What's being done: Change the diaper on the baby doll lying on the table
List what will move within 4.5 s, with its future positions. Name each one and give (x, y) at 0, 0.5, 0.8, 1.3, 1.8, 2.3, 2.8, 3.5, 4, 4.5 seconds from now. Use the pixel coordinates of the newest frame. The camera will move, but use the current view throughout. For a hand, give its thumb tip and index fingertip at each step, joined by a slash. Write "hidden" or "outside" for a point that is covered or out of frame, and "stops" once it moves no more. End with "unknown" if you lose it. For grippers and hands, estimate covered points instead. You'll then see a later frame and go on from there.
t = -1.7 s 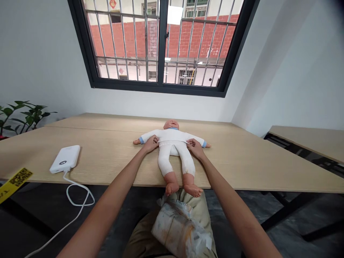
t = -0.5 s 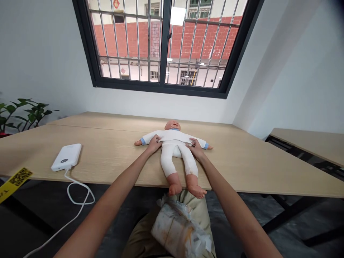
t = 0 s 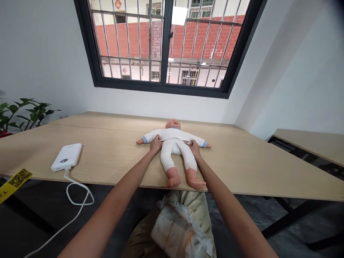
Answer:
white disposable diaper: (178, 231) (178, 231) (178, 231) (178, 231) (178, 231) (178, 231) (178, 231) (178, 235) (185, 230) (208, 217)
left hand: (161, 142)/(160, 141) (161, 140)/(162, 139) (162, 139)/(161, 139) (162, 139)/(161, 139) (163, 140)/(163, 140) (162, 143)/(165, 141) (162, 141)/(163, 139) (163, 214)/(159, 223) (177, 252)/(175, 233) unknown
right hand: (185, 142)/(189, 142) (188, 141)/(189, 141) (188, 141)/(190, 143) (187, 142)/(190, 144) (191, 145)/(192, 145) (188, 146)/(188, 146) (188, 145)/(189, 146) (211, 219)/(215, 232) (197, 232)/(190, 219) (228, 218)/(231, 216)

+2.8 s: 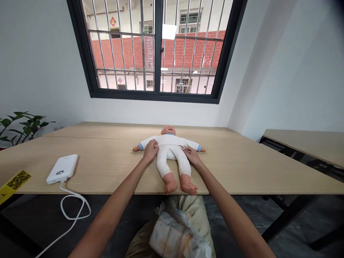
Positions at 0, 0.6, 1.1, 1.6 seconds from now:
white disposable diaper: (176, 236) (176, 241) (182, 235) (203, 218)
left hand: (157, 147)/(158, 145) (160, 220)/(156, 230) (174, 257)/(172, 239) unknown
right hand: (183, 151)/(183, 151) (205, 221)/(210, 234) (193, 235)/(186, 223) (219, 216)/(222, 215)

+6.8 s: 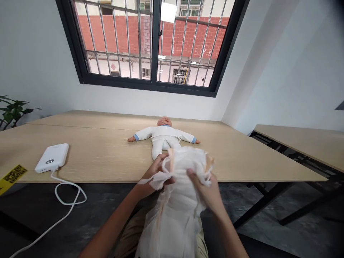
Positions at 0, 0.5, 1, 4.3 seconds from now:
white disposable diaper: (176, 203) (182, 191) (181, 194) (162, 164)
left hand: (173, 177)/(171, 158) (155, 156)/(156, 155) (157, 148)/(170, 148) (161, 143)/(170, 150)
right hand: (189, 170)/(189, 168) (187, 163)/(185, 160) (188, 160)/(185, 155) (177, 143)/(177, 139)

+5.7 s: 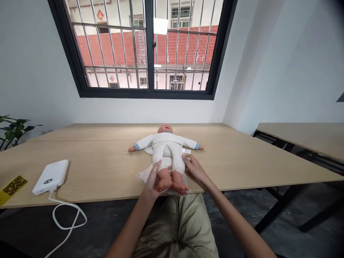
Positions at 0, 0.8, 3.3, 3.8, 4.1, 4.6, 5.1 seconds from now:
white disposable diaper: (166, 166) (167, 173) (168, 150) stops
left hand: (162, 161)/(174, 166) (151, 164)/(150, 160) (157, 143)/(155, 145) (153, 138)/(152, 138) (180, 155)/(181, 146) (180, 159)/(183, 148) (179, 158)/(181, 147)
right hand: (183, 155)/(182, 156) (190, 160)/(188, 153) unknown

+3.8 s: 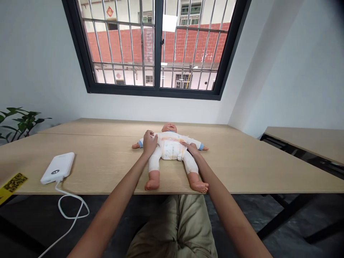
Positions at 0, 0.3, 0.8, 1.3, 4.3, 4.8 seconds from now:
left hand: (157, 136)/(156, 136) (183, 155)/(185, 145) (183, 159)/(186, 148) (182, 158)/(184, 147) (182, 159)/(184, 149) (168, 138)/(170, 137)

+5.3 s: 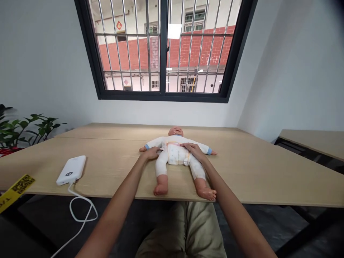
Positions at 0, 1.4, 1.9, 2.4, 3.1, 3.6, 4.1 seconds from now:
right hand: (185, 144)/(180, 146) (186, 144)/(181, 147) (184, 144)/(181, 147) (162, 145)/(161, 142) (163, 142)/(165, 146) stops

